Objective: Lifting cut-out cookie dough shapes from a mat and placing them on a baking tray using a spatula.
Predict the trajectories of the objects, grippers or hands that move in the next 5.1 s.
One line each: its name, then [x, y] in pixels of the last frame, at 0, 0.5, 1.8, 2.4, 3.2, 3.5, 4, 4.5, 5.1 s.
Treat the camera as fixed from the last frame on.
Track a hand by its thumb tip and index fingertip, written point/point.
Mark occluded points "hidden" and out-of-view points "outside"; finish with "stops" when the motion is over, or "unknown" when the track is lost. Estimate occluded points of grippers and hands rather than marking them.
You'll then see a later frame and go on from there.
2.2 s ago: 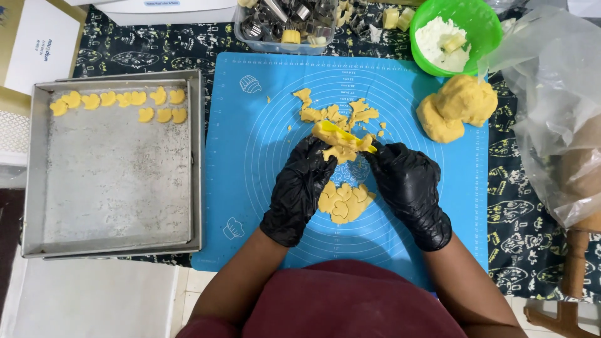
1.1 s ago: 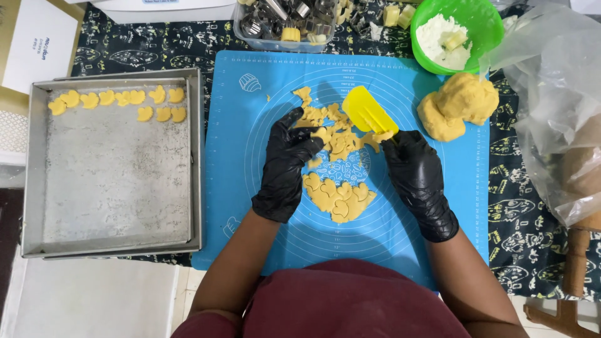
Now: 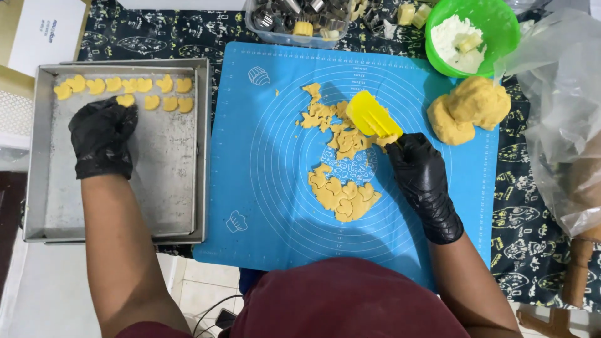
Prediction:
yellow spatula: [377, 120] [381, 120] [395, 126] [390, 126] [394, 130] [386, 141] [380, 148] [383, 148] [398, 133]
cut-out dough cookie: hidden hidden hidden hidden hidden hidden hidden [341, 149] [358, 160]
left hand: [133, 110]/[121, 106] [117, 112]/[109, 106] [346, 157]/[341, 136] [346, 153]/[342, 140] [341, 151]/[333, 130] [341, 153]/[331, 134] [345, 159]/[335, 143] [346, 162]/[343, 142] [360, 167]/[355, 154]
right hand: [391, 145]/[395, 138] [395, 144]/[401, 141] [394, 143]/[415, 144] [391, 147]/[410, 144] [397, 153]/[419, 150] [401, 161]/[414, 160] [388, 167]/[406, 164] [393, 167]/[412, 164] [367, 168]/[376, 155]

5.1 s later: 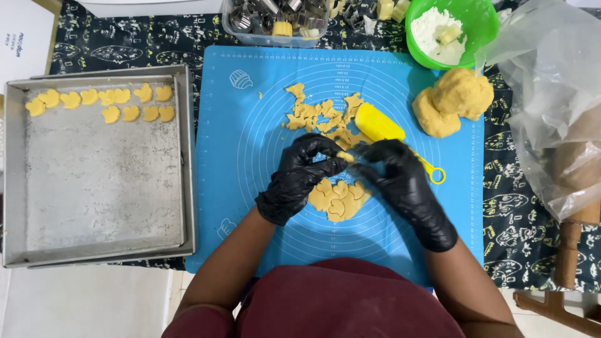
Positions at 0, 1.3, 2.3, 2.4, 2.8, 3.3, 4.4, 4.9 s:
cut-out dough cookie: [346, 157] [353, 152] [346, 160] [336, 152] [87, 99] [97, 116] [90, 110] [90, 110]
left hand: [348, 164]/[342, 152] [338, 161]/[338, 144] [351, 160]/[348, 143] [334, 154]/[332, 136] [89, 104]/[89, 90] [86, 110]/[85, 98] [168, 126]/[138, 115] [317, 169]/[308, 136]
right hand: [355, 165]/[363, 151] [354, 158]/[358, 162] [375, 147]/[375, 152] [382, 143]/[379, 146] [375, 149]/[370, 147] [372, 149]/[368, 148] [395, 153]/[410, 135] [408, 161]/[418, 152]

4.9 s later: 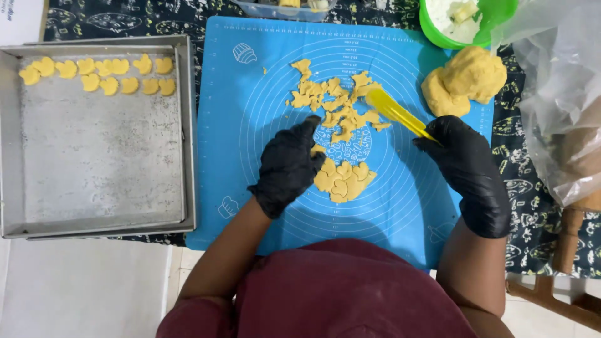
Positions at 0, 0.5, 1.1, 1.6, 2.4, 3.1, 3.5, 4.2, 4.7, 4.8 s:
yellow spatula: [398, 114] [380, 155] [378, 163] [366, 150] [371, 115] [380, 110] [392, 146] [390, 176] [375, 164] [376, 162]
cut-out dough cookie: [345, 170] [345, 170] [350, 161] [335, 143] [60, 88] [76, 88] stops
cut-out dough cookie: hidden hidden hidden hidden [362, 175] [362, 175] [362, 175] [366, 168] [347, 152] [343, 153]
left hand: [323, 153]/[315, 117] [315, 129]/[307, 99] [321, 137]/[314, 103] [336, 145]/[324, 115] [65, 92]/[53, 75] [65, 87]/[31, 52] [161, 84]/[152, 75] [349, 174]/[350, 147] [349, 163]/[341, 148] [344, 160]/[337, 148]
right hand: [416, 147]/[426, 137] [399, 180]/[403, 163] [406, 183]/[400, 170] [387, 172]/[392, 155] [388, 139]/[397, 136] [397, 134]/[407, 135] [412, 169]/[418, 160] [411, 196]/[411, 179] [392, 187]/[403, 176] [393, 182]/[403, 173]

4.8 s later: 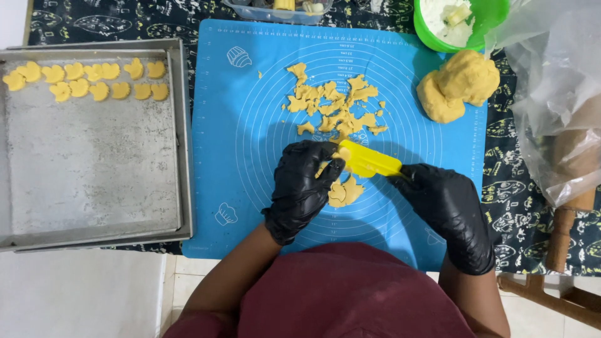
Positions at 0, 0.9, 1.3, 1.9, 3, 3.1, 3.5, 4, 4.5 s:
yellow spatula: [374, 162] [373, 131] [373, 131] [372, 146] [371, 139] [353, 143] [344, 147] [345, 160] [345, 156]
cut-out dough cookie: [342, 154] [39, 94] [44, 92] [31, 97] stops
left hand: [343, 162]/[336, 149] [44, 93]/[32, 91] [27, 93]/[15, 82] [287, 165]/[245, 115] [307, 165]/[274, 126] [303, 165]/[271, 126] [303, 167]/[271, 126] [303, 164]/[260, 124] [296, 162]/[267, 131]
right hand: [391, 182]/[401, 173] [397, 143]/[405, 126] [404, 138]/[409, 127] [392, 172]/[395, 158] [403, 162]/[406, 151] [380, 165]/[382, 154] [365, 171]/[368, 155] [372, 178]/[365, 164] [364, 171]/[366, 162]

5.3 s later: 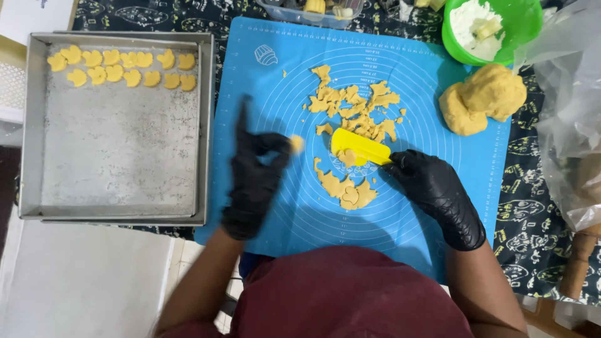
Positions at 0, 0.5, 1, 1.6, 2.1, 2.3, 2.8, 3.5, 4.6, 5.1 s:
yellow spatula: [364, 149] [363, 144] [363, 143] [366, 140] [364, 133] [365, 135] [368, 140] [385, 127] [391, 122] [427, 109]
cut-out dough cookie: [296, 145] [46, 81] [60, 76] [55, 79] stops
cut-out dough cookie: [348, 158] [346, 153] [346, 152] [348, 147] [343, 138] [344, 139] [335, 144] [317, 138] [190, 99] [190, 99]
left hand: [286, 135]/[274, 119] [44, 69]/outside [42, 70]/outside outside [309, 140]/[311, 117] [339, 161]/[334, 126] [339, 156]/[318, 116] [316, 151]/[293, 110] [169, 99]/[152, 79] [321, 121]/[318, 104]
right hand: [385, 169]/[391, 160] [385, 168]/[389, 156] [385, 167]/[389, 156] [387, 166]/[391, 153] [378, 163]/[386, 153] [384, 159]/[390, 150] [390, 159]/[398, 155] [406, 153]/[413, 150] [410, 148]/[418, 145] [442, 138]/[447, 140]

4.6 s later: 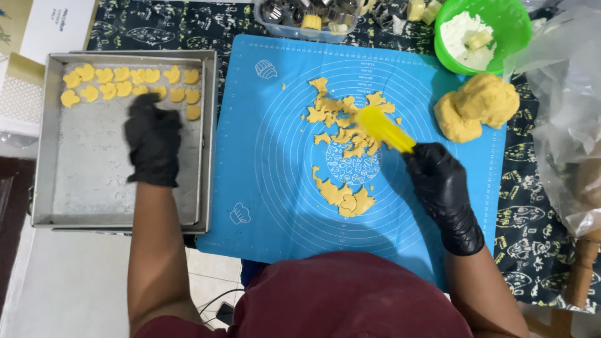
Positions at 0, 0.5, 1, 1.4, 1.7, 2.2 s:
yellow spatula: [387, 131] [422, 117] [382, 181] [379, 210] [393, 197] [377, 183]
cut-out dough cookie: [348, 203] [348, 203] [348, 203] [348, 203] [366, 189] [346, 176]
left hand: [174, 114]/[158, 97] [315, 132]/[312, 115] [332, 136]/[324, 116] [322, 138]/[313, 115] [337, 157]/[324, 113] [345, 172]/[331, 142]
right hand: [406, 156]/[414, 152] [437, 145]/[442, 147] [398, 206]/[407, 197] [392, 233]/[402, 223] [405, 217]/[415, 207] [392, 207]/[410, 204]

